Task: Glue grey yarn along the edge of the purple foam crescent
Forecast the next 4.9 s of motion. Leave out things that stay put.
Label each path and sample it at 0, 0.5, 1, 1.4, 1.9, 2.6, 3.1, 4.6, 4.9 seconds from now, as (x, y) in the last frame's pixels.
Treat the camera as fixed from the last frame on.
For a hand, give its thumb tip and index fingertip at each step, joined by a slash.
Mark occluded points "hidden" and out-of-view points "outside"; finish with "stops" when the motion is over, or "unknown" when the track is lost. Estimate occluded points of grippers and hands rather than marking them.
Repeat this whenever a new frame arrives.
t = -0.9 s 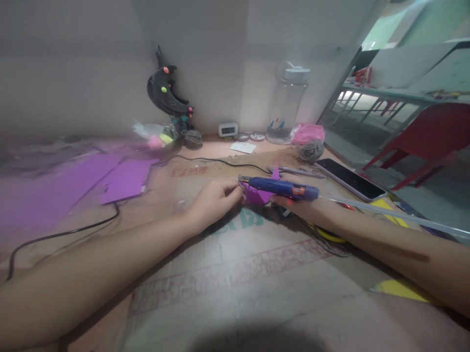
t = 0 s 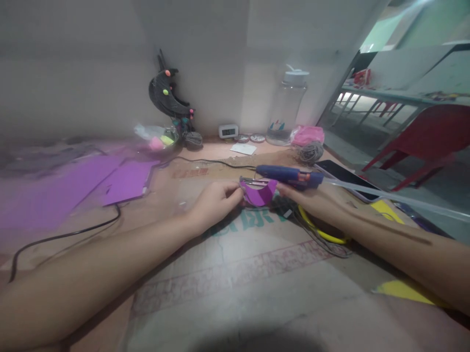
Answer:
purple foam crescent: (259, 198) (261, 200) (263, 199) (266, 196) (256, 176) (265, 206) (270, 218) (271, 224) (273, 230)
blue hot glue gun: (289, 176) (278, 139) (253, 137) (255, 137) stops
grey yarn strand: hidden hidden hidden hidden hidden (286, 174) (251, 189) (256, 190) (257, 194)
left hand: (243, 191)/(241, 206) (245, 192)/(245, 207) (245, 194)/(245, 209) (245, 191)/(244, 207) (236, 174)/(234, 186) (245, 186)/(239, 199) (250, 195)/(243, 206) (253, 198)/(246, 212) (253, 203)/(245, 217)
right hand: (274, 184)/(277, 188) (272, 150)/(274, 150) (253, 144)/(257, 142) (267, 145)/(271, 139) (268, 182)/(272, 193) (288, 163)/(290, 169) (255, 200)/(245, 186) (257, 190)/(254, 191) (258, 190)/(254, 193)

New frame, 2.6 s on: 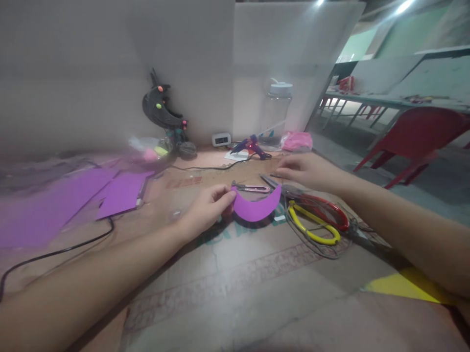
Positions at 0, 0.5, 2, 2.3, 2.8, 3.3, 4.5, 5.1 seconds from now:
purple foam crescent: (256, 211) (262, 223) (263, 229) (265, 235) (266, 240) (264, 238) stops
grey yarn strand: (276, 180) (243, 196) (248, 196) (249, 200) (251, 204) (248, 202) stops
left hand: (237, 193)/(232, 206) (242, 201)/(235, 213) (245, 204)/(239, 218) (245, 209)/(238, 223) (246, 209)/(247, 214) (246, 206)/(242, 217) stops
right hand: (277, 169)/(280, 174) (246, 206)/(237, 192) (249, 197)/(247, 197) (249, 196)/(247, 199) (249, 200)/(249, 202) (248, 200)/(248, 200) (247, 201)/(249, 202) (248, 201)/(244, 199)

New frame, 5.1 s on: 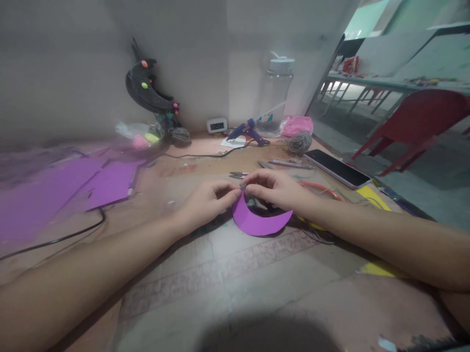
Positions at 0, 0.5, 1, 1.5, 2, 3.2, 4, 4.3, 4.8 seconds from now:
left hand: (242, 192)/(240, 203) (242, 196)/(242, 204) (241, 193)/(241, 201) (241, 193)/(242, 200) (241, 191)/(241, 199) (241, 190)/(240, 196) (240, 188)/(237, 203) (237, 185)/(239, 193) (239, 186)/(234, 199)
right hand: (245, 189)/(241, 187) (245, 187)/(247, 191) (245, 198)/(236, 185) (245, 198)/(241, 187) (244, 194)/(247, 188) (242, 190)/(247, 193) stops

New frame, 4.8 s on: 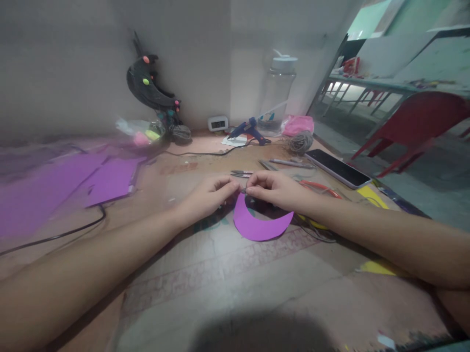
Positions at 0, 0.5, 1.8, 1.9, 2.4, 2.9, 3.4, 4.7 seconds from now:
left hand: (241, 184)/(236, 197) (245, 188)/(239, 200) stops

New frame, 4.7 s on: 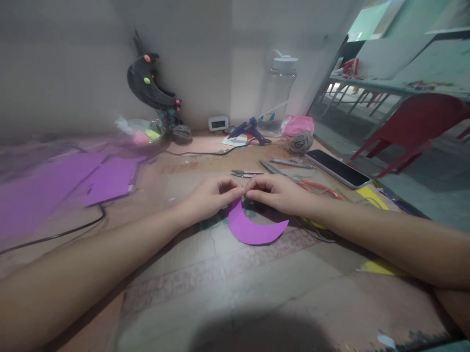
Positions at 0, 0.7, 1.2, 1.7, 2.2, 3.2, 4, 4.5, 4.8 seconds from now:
purple foam crescent: (252, 234) (254, 223) (255, 225) (255, 224) (255, 224) (256, 220) (253, 222) (241, 211) (240, 210)
grey yarn strand: (245, 197) (247, 183) (248, 186) (248, 183) (249, 183) (252, 181) (251, 187) (250, 191) (250, 191)
left hand: (248, 190)/(241, 199) (245, 189)/(243, 196) (245, 189)/(243, 197) (246, 189)/(243, 196) (246, 189)/(244, 196) (246, 188)/(244, 194) (247, 190)/(247, 194) (243, 191)/(244, 190) (245, 188)/(237, 201)
right hand: (245, 195)/(247, 198) (248, 184)/(250, 187) (248, 189)/(248, 187) (249, 185)/(250, 186) (250, 182)/(248, 185) (263, 182)/(256, 177) (246, 198)/(243, 200) (246, 187)/(252, 191) (245, 189)/(253, 192)

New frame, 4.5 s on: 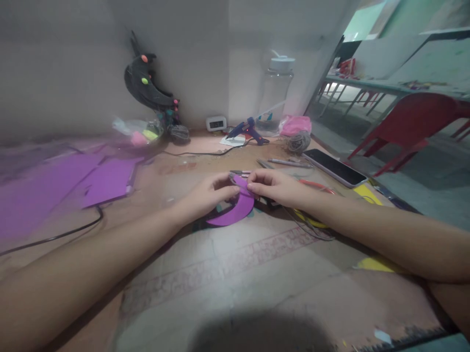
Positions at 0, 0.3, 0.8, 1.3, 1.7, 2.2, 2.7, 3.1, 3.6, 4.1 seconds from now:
blue hot glue gun: (245, 128) (245, 128) (245, 128) (245, 128) (245, 128) (245, 128) (245, 128) (247, 128) (254, 123) (289, 155)
left hand: (241, 190)/(243, 190) (244, 187)/(235, 200) (245, 189)/(234, 201) (244, 189)/(233, 202) (246, 190)/(234, 202) (244, 190)/(237, 201) (245, 190)/(236, 202) (245, 190)/(232, 203) (246, 191)/(234, 205) (242, 186)/(230, 201)
right hand: (245, 186)/(251, 190) (243, 189)/(251, 192) (252, 180)/(250, 186) (257, 184)/(251, 182) (255, 185)/(250, 183) (249, 185)/(245, 185) (266, 159)/(260, 147) (250, 142)/(253, 130) (256, 136)/(260, 128) (271, 167)/(269, 172)

